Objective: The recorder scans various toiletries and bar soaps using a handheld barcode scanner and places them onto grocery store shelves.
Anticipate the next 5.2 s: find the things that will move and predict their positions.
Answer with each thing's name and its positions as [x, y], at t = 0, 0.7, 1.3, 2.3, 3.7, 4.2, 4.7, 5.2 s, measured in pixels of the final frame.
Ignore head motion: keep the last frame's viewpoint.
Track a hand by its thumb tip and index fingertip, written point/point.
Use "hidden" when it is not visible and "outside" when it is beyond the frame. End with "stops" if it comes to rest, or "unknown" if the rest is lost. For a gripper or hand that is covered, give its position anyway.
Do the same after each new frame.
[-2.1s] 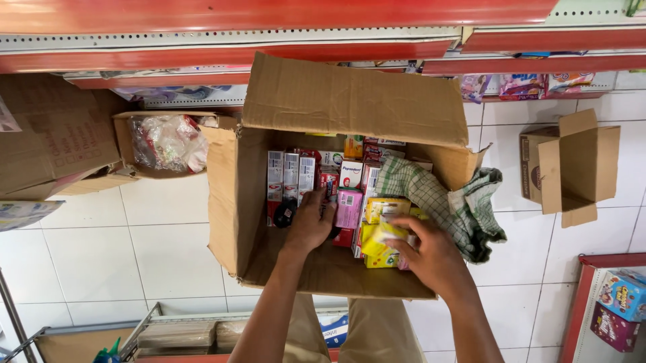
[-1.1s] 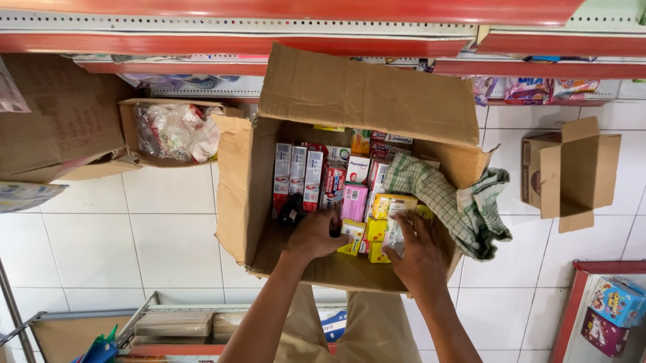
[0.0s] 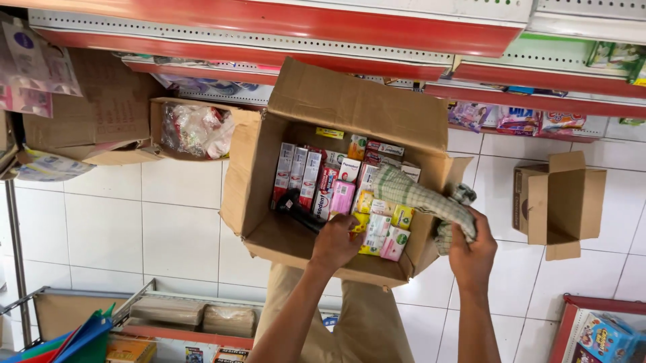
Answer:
green checked cloth: [434, 204] [457, 244] [467, 243] [183, 108] [411, 168] [415, 186] stops
pink wrapped soap bar: [342, 198] [335, 189] [332, 219] [151, 187] [284, 200] [239, 194] [182, 214] [192, 184]
black handheld barcode scanner: [295, 207] [295, 207] [295, 207] [295, 207] [295, 207] [308, 222] [313, 213] [303, 191]
left hand: [363, 236]/[357, 225] [339, 194]/[327, 187] [309, 209]/[338, 201] [93, 181]/[173, 148] [251, 198]/[272, 186] [225, 210]/[225, 180] [158, 212]/[180, 211] [178, 197]/[186, 167]
right hand: [454, 223]/[463, 209] [492, 265]/[490, 252] [500, 261]/[503, 242] [93, 287]/[71, 209] [420, 226]/[426, 196] [328, 237]/[326, 221] [322, 215]/[324, 210] [314, 205]/[326, 211]

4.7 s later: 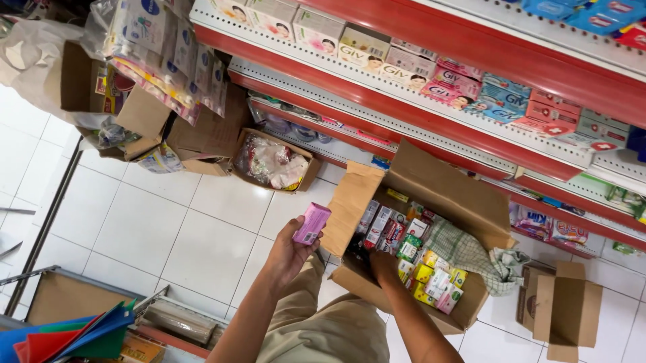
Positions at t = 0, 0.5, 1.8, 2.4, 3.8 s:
pink wrapped soap bar: [312, 224] [339, 206] [406, 199] [341, 202] [354, 193]
black handheld barcode scanner: [360, 254] [368, 236] [454, 281] [387, 248] hidden
left hand: [300, 217]/[311, 221] [330, 212]/[342, 192] [370, 197]/[401, 186] [314, 200]/[340, 191] [338, 163]/[359, 168]
right hand: [374, 259]/[375, 255] [383, 248]/[389, 256] [417, 310]/[427, 295] [385, 262]/[391, 249] [338, 228]/[360, 179]

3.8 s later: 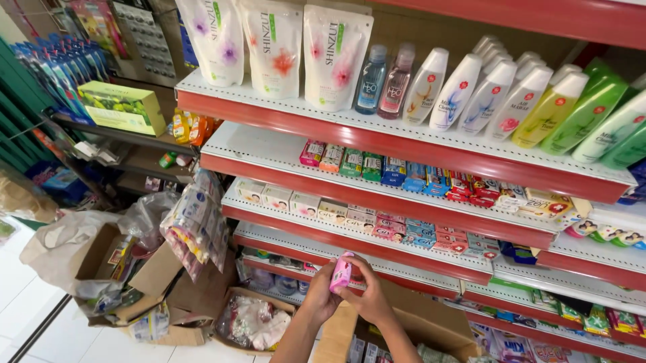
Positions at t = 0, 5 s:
pink wrapped soap bar: [341, 273] [396, 177]
right hand: [335, 289]/[343, 259] [390, 188]/[402, 177]

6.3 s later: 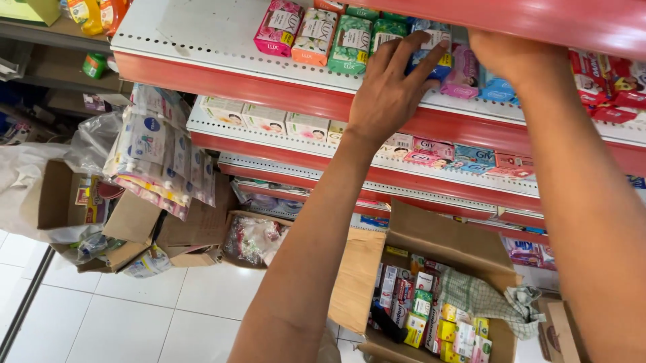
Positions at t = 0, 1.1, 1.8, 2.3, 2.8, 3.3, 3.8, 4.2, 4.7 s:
dark blue Lux soap bar: [432, 50] [423, 51] [424, 58] [432, 65] [427, 71] [427, 70] [428, 63] stops
left hand: [436, 82]/[445, 44] [415, 73]/[434, 53] [413, 73]/[433, 45] [427, 90]/[437, 53] [418, 94]/[437, 59] [423, 93]/[438, 52] [431, 79]/[435, 52] [418, 77]/[429, 46] [374, 77]/[366, 50]
right hand: [479, 14]/[483, 12] [475, 71]/[478, 66] outside [480, 16]/[483, 4] [469, 109]/[468, 108] [470, 102]/[470, 103] [474, 63]/[483, 43] [459, 76]/[469, 46] [396, 42]/outside

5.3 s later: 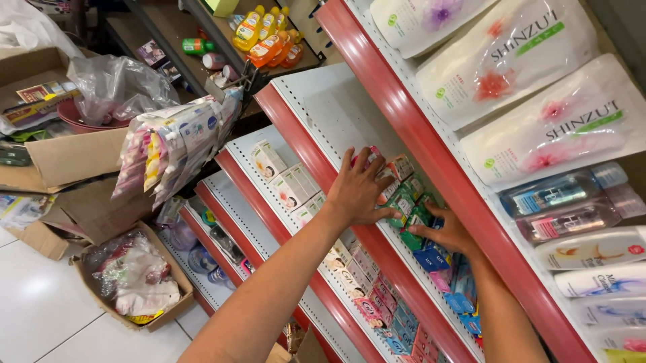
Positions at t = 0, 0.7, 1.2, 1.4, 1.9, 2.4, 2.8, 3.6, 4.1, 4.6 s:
left hand: [399, 217]/[389, 178] [397, 211]/[396, 179] [402, 215]/[395, 182] [402, 215]/[395, 181] [406, 217]/[398, 180] [407, 218]/[409, 179] outside/[329, 348] outside outside outside
right hand: [411, 233]/[428, 204] [408, 238]/[426, 199] [413, 188]/[417, 181] [406, 173]/[408, 158] [407, 177]/[410, 161] outside outside outside outside outside

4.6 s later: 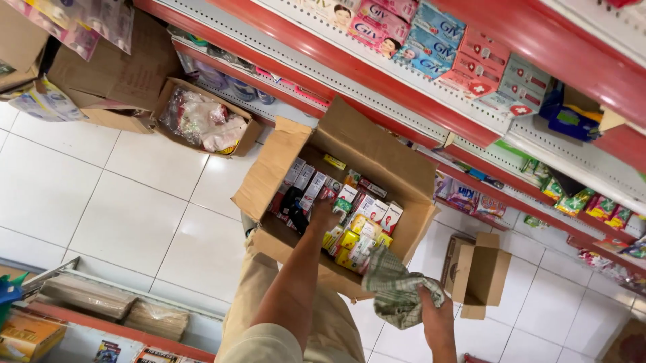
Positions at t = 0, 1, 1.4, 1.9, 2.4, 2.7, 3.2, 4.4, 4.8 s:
green checked cloth: [399, 289] [412, 190] [337, 181] [439, 236] [393, 243] [420, 285] [408, 268] [433, 239] [420, 239]
green Lux soap bar: [341, 209] [323, 228] [335, 246] [355, 276] [363, 260] [374, 322] outside [319, 244] [272, 233]
left hand: [341, 213]/[333, 202] [297, 164]/[343, 154] [266, 181]/[346, 147] [317, 154]/[363, 153] [295, 171]/[362, 151] [343, 222]/[381, 173] [347, 286]/[396, 215] [275, 199]/[301, 195] [253, 213]/[265, 209]
right hand: [419, 288]/[421, 285] [443, 228]/[452, 165] [277, 236]/[324, 176] [489, 254]/[462, 204] [366, 290]/[384, 259] [412, 357]/[460, 277] [394, 295]/[417, 286] [396, 270]/[398, 249] [323, 251]/[325, 235]

